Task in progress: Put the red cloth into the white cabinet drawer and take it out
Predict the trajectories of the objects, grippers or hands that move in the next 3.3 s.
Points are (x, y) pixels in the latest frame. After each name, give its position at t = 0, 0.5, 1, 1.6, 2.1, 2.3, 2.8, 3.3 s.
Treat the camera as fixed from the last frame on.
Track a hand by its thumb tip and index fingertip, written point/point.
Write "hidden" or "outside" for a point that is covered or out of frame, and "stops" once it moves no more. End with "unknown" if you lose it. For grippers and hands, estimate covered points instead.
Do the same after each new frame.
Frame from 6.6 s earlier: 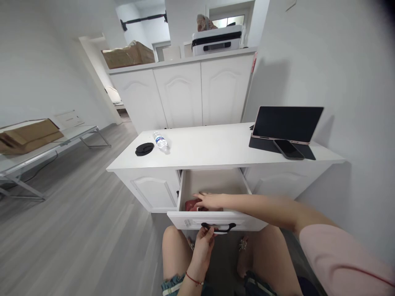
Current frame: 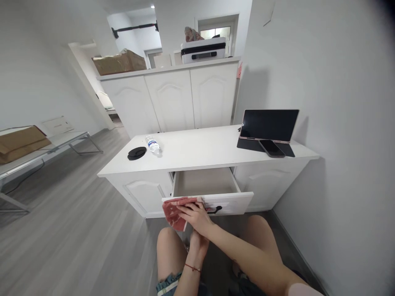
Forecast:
red cloth: (178, 211) (178, 218) (186, 221) (227, 217) (239, 209) (229, 206) (205, 207) (234, 205)
right hand: (183, 217)/(179, 215) (177, 223)/(176, 221) (189, 226)/(183, 222) (232, 219)/(223, 218) (249, 214)/(235, 209) (236, 210)/(225, 207) (207, 214)/(202, 210) (242, 210)/(231, 205)

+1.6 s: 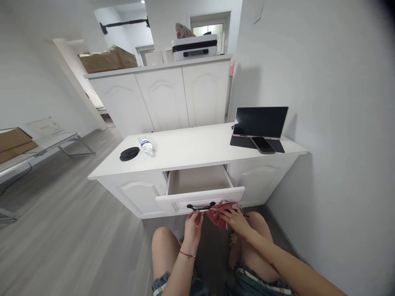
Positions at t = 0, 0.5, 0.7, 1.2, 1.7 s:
red cloth: (221, 214) (232, 205) (223, 203) (199, 205) (228, 202)
left hand: (199, 210)/(195, 213) (199, 206)/(195, 212) (199, 207)/(195, 211) (200, 209)/(196, 205) (198, 207)/(194, 213)
right hand: (226, 216)/(217, 215) (241, 210)/(228, 205) (229, 206)/(219, 204) (201, 212)/(196, 209) (235, 206)/(225, 202)

